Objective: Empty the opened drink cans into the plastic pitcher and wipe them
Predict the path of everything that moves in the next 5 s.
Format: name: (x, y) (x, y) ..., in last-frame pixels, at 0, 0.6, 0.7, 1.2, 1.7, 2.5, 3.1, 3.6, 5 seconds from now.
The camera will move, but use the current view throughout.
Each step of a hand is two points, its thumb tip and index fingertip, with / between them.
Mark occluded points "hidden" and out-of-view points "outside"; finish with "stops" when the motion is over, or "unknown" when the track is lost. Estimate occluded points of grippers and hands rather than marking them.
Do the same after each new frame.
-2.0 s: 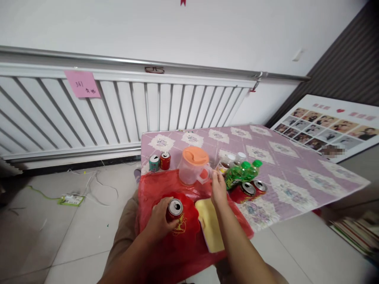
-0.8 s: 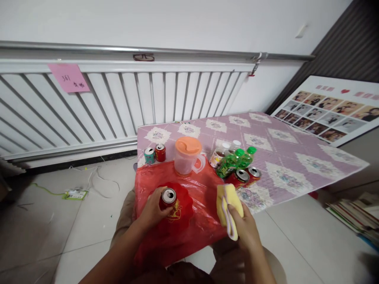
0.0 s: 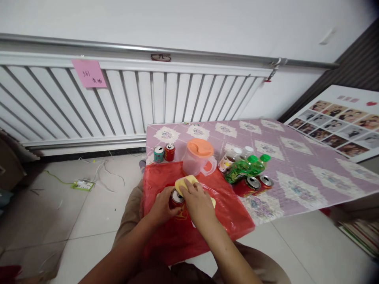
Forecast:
yellow cloth: (188, 188) (194, 196) (193, 197) (189, 202) (190, 198) (186, 210) (191, 214) (188, 219) (189, 218)
left hand: (178, 207)/(178, 189) (179, 207)/(178, 190) (179, 206)/(178, 189) (178, 207)/(176, 189) (179, 207)/(178, 188) (179, 205)/(175, 189) (173, 208)/(176, 184) (177, 205)/(173, 186) (172, 207)/(172, 182)
right hand: (189, 196)/(180, 188) (191, 207)/(180, 198) (189, 209)/(179, 200) (186, 215)/(176, 205) (194, 204)/(185, 189) (189, 210)/(185, 194) (193, 207)/(190, 193) (189, 214)/(185, 201) (193, 217)/(187, 201)

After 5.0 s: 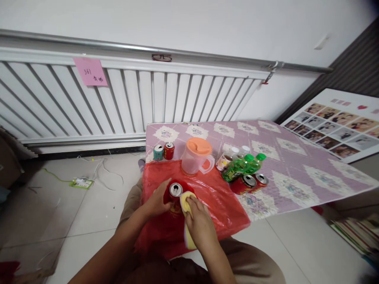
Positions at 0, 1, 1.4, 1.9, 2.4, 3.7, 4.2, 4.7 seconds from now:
yellow cloth: (188, 213) (185, 208) (183, 208) (184, 200) (186, 205) (180, 207) (184, 208) (181, 210)
right hand: (191, 212)/(185, 198) (189, 210)/(183, 196) (188, 214)/(179, 201) (186, 209)/(176, 195) (192, 209)/(185, 194) (185, 213)/(177, 200) (187, 212)/(180, 201) (184, 214)/(176, 204)

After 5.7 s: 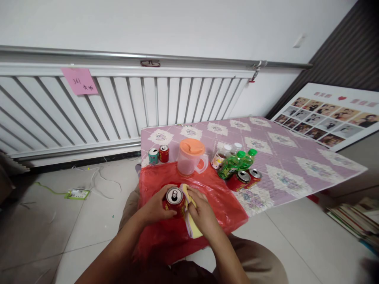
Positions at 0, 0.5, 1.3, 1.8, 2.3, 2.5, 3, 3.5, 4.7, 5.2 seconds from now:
red drink can: (174, 200) (175, 196) (166, 194) (179, 202) (227, 208) (260, 207) (267, 198) (267, 195) (262, 191) (262, 191)
yellow cloth: (191, 216) (184, 228) (212, 212) stops
left hand: (174, 213)/(177, 188) (176, 205)/(174, 178) (167, 202)/(162, 180) (178, 213)/(177, 184) (194, 217)/(192, 193) (184, 214)/(180, 201) (186, 215)/(181, 205) (188, 217)/(183, 206) (166, 188)/(166, 178) (165, 154)/(164, 142)
right hand: (191, 203)/(182, 190) (182, 209)/(179, 202) (212, 203)/(209, 192) (194, 218)/(195, 195) (220, 220)/(225, 199) (251, 210)/(256, 205) (259, 200)/(269, 197) (261, 200)/(265, 193) (204, 216)/(202, 206) unknown

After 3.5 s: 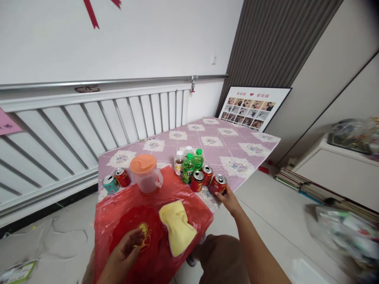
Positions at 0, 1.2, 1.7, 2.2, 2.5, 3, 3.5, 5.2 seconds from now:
red drink can: (122, 177) (122, 177) (123, 175) (125, 177) (121, 181) (133, 225) (136, 225) (136, 223)
plastic pitcher with orange lid: (145, 173) (145, 173) (145, 173) (145, 173) (145, 173) (145, 173) (145, 173) (147, 158)
left hand: (142, 243)/(141, 231) (117, 217)/(117, 206) (119, 177)/(115, 164) (120, 182)/(121, 169) (115, 188)/(114, 172) (126, 231)/(121, 212) (127, 241)/(123, 212) (125, 239)/(125, 216)
right hand: (215, 191)/(218, 183) (158, 234)/(158, 222) unknown

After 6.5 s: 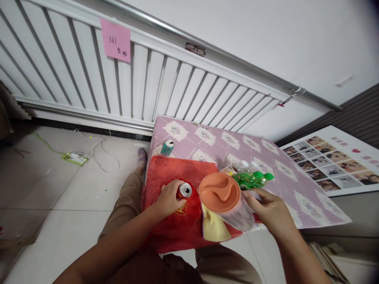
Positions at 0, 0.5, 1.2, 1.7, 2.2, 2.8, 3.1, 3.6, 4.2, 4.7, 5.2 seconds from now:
plastic pitcher with orange lid: (225, 201) (219, 198) (211, 193) (209, 192) stops

